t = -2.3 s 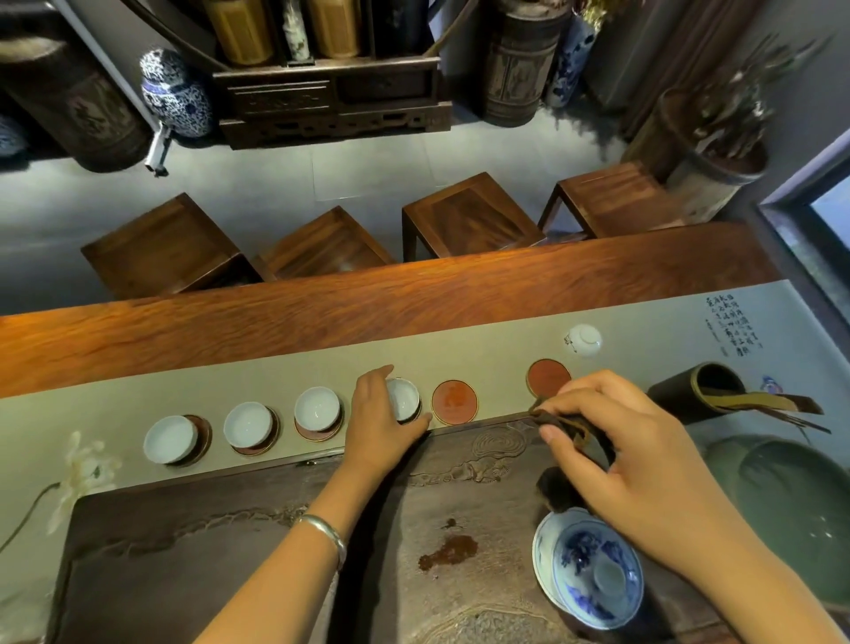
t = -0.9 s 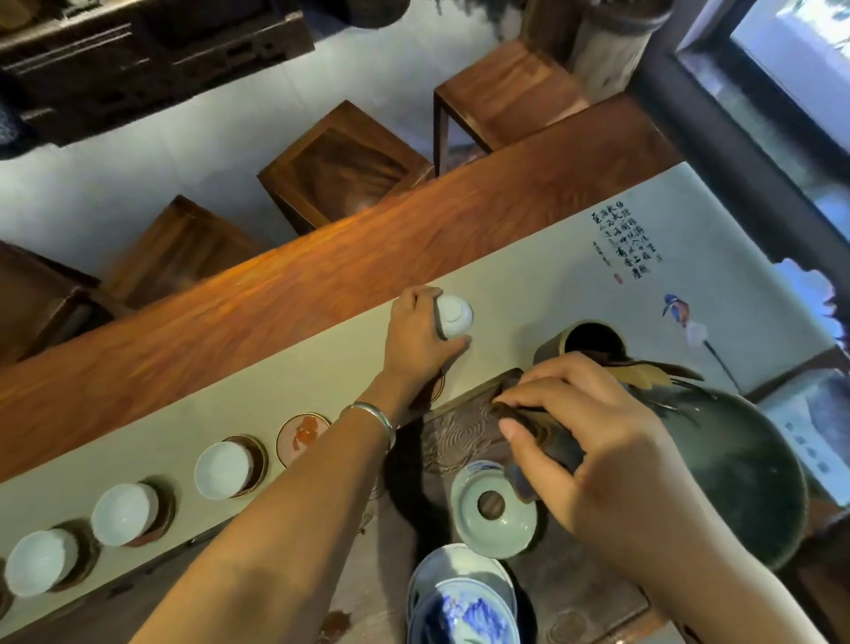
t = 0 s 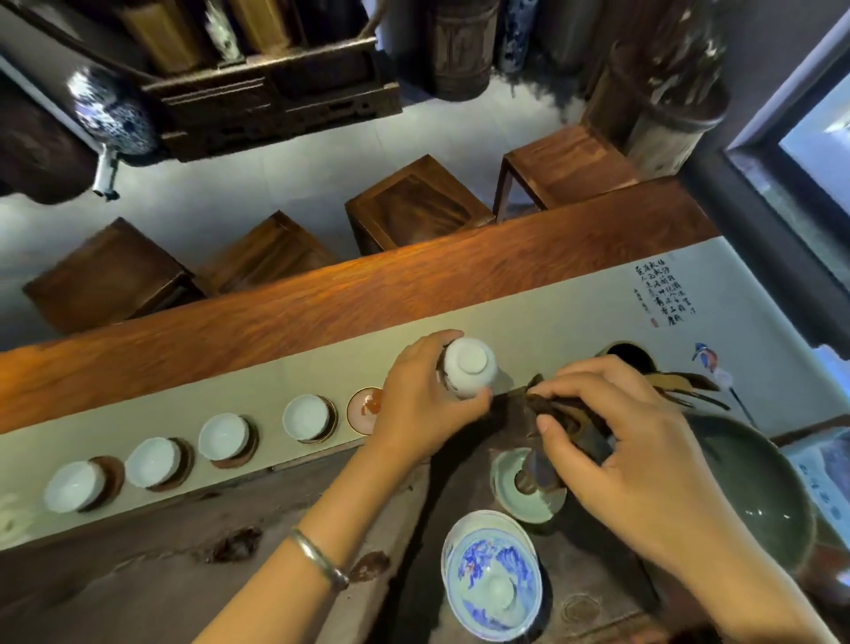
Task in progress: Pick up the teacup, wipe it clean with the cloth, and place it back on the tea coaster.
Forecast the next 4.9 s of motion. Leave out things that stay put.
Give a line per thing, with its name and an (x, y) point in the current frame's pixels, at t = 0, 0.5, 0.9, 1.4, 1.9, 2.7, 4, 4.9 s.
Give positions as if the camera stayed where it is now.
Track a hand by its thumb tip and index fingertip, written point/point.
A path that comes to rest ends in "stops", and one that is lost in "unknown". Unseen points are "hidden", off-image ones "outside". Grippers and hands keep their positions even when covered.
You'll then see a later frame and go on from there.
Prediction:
brown-grey tea cloth: (566, 428) (449, 594) outside outside outside outside outside outside
left hand: (489, 391)/(465, 337) (415, 604)/(386, 509) outside/(323, 643) outside outside outside outside outside
right hand: (541, 425)/(530, 399) (409, 576)/(392, 539) outside outside outside outside outside outside

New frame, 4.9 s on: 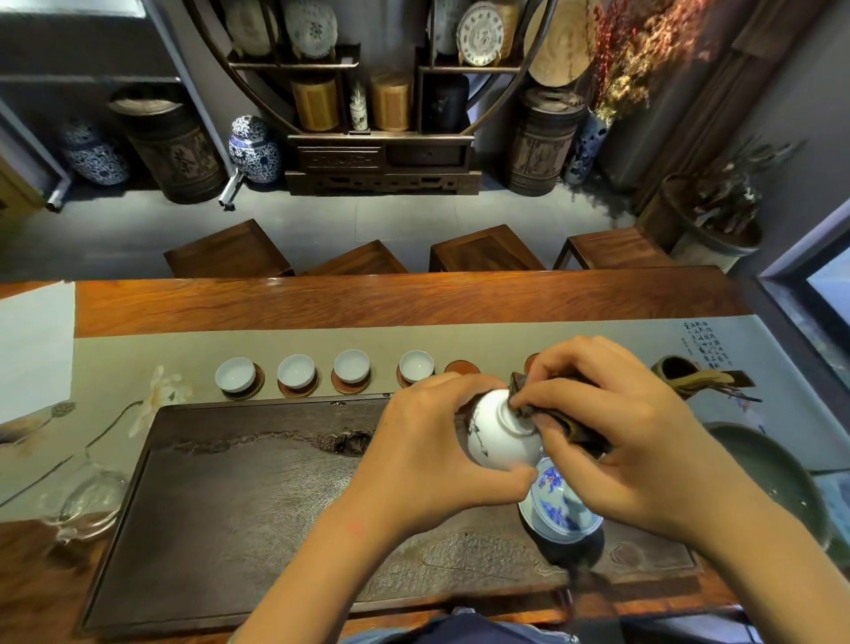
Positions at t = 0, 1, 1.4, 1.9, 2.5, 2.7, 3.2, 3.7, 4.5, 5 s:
small white porcelain teacup: (503, 430) (494, 418) (486, 411) (482, 398) (474, 404) (476, 401) (510, 395) (469, 377) (468, 380) (483, 396)
brown-grey tea cloth: (571, 429) (557, 408) (532, 416) (567, 431) (523, 388) (532, 406) (559, 346) (533, 426) (558, 415) (532, 399)
left hand: (532, 468)/(523, 397) (528, 453)/(523, 383) (521, 445)/(509, 399) (516, 436)/(498, 374) (512, 436)/(507, 368) (511, 439)/(507, 368) (537, 441)/(524, 355) (502, 412)/(483, 342) (496, 414)/(476, 352) (528, 419)/(506, 379)
right hand: (543, 417)/(524, 407) (519, 402)/(500, 374) (532, 430)/(499, 391) (543, 397)/(519, 391) (501, 400)/(475, 331) (509, 417)/(485, 352) (537, 346)/(534, 297) (536, 401)/(530, 336) (568, 378)/(551, 335) (501, 378)/(504, 330)

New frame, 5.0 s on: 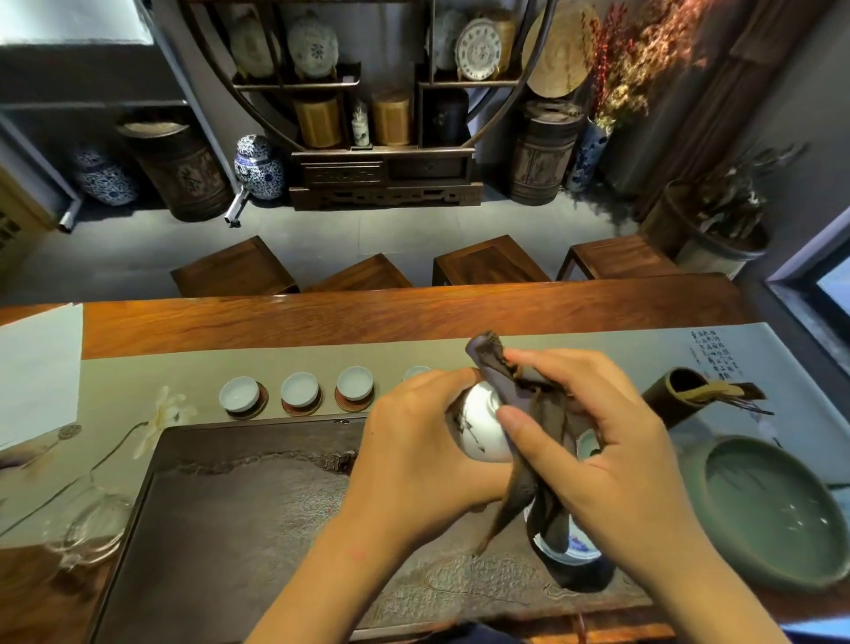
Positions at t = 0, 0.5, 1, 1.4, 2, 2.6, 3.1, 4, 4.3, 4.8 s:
small white porcelain teacup: (485, 422) (509, 453) (521, 452) (512, 451) (491, 452) (510, 472) (504, 428) (514, 445) (495, 461) (503, 442)
brown-grey tea cloth: (534, 428) (568, 450) (595, 454) (589, 455) (577, 459) (570, 458) (602, 503) (617, 471) (566, 477) (560, 465)
left hand: (530, 446)/(508, 403) (541, 493)/(527, 431) (561, 488)/(547, 424) (553, 483)/(538, 428) (537, 488)/(519, 424) (553, 507)/(535, 442) (551, 474)/(515, 385) (528, 486)/(523, 398) (532, 503)/(513, 432) (541, 488)/(524, 416)
right hand: (502, 406)/(504, 356) (552, 440)/(523, 411) (570, 445)/(543, 421) (563, 451)/(539, 405) (539, 449)/(523, 429) (551, 460)/(541, 423) (597, 480)/(589, 435) (598, 461)/(605, 425) (546, 476)/(526, 440) (561, 467)/(534, 427)

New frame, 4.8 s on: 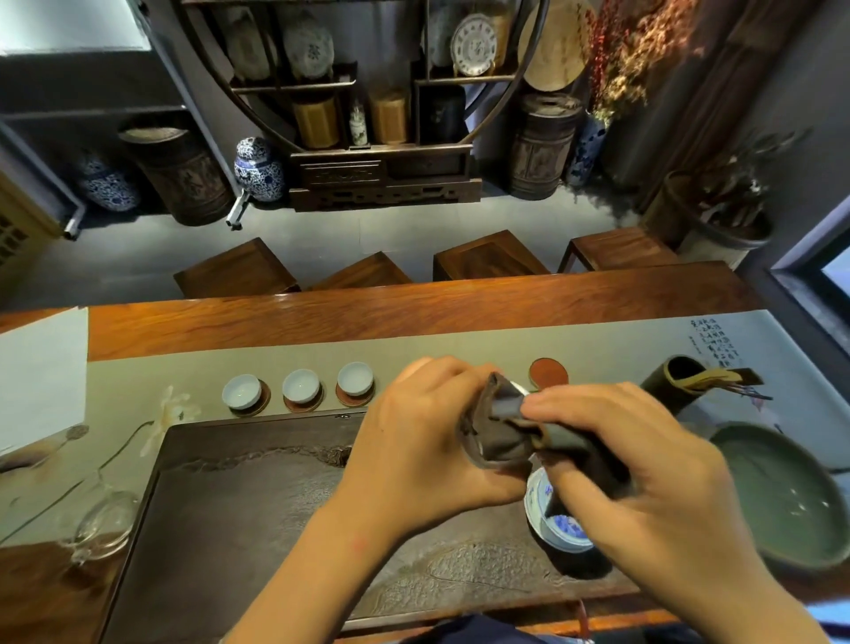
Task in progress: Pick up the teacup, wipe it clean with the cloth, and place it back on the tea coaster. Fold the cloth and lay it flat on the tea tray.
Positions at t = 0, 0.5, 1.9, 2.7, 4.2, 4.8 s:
small white porcelain teacup: (491, 425) (473, 441) (301, 500) (416, 518) (475, 375) (471, 377)
brown-grey tea cloth: (545, 444) (542, 456) (404, 551) (487, 507) (616, 341) (534, 344)
left hand: (528, 468)/(512, 400) (500, 485)/(488, 407) (326, 545)/(316, 459) (441, 565)/(422, 479) (490, 385)/(461, 360) (549, 377)/(544, 364)
right hand: (546, 446)/(518, 407) (535, 462)/(509, 426) (411, 521)/(381, 499) (482, 491)/(469, 461) (612, 350)/(608, 316) (521, 337)/(519, 321)

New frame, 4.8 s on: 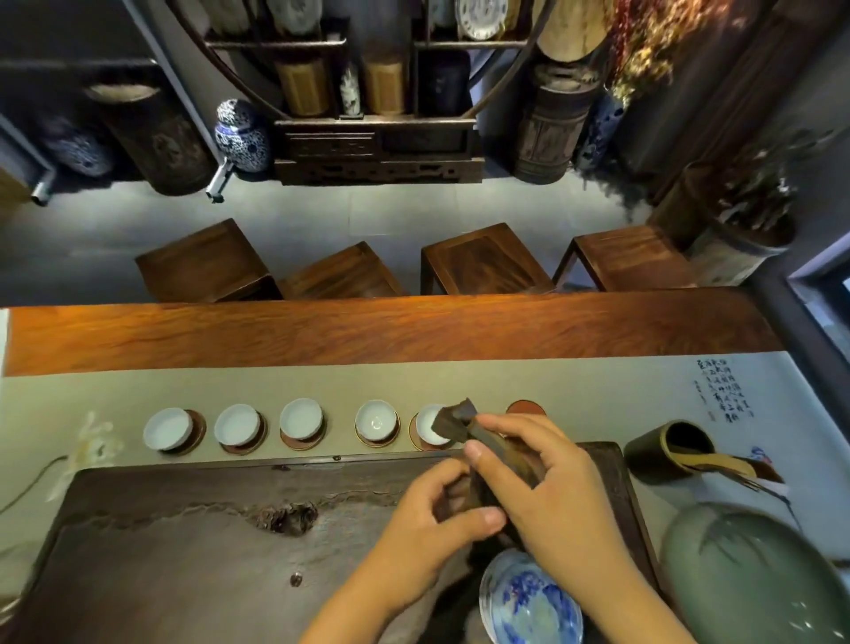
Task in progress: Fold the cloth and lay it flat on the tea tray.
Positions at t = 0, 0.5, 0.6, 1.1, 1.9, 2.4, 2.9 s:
brown-grey tea cloth: (489, 454) (382, 596) (360, 613) outside outside (128, 548) (129, 546)
left hand: (502, 516)/(505, 469) (364, 544)/(394, 552) (318, 561)/(358, 561) (93, 615)/(142, 616) outside (93, 549)/(92, 521) (93, 547)/(88, 514)
right hand: (470, 452)/(472, 419) (389, 548)/(388, 572) (367, 556)/(353, 593) (117, 608)/(127, 603) outside (154, 542)/(162, 552) (157, 541)/(177, 558)

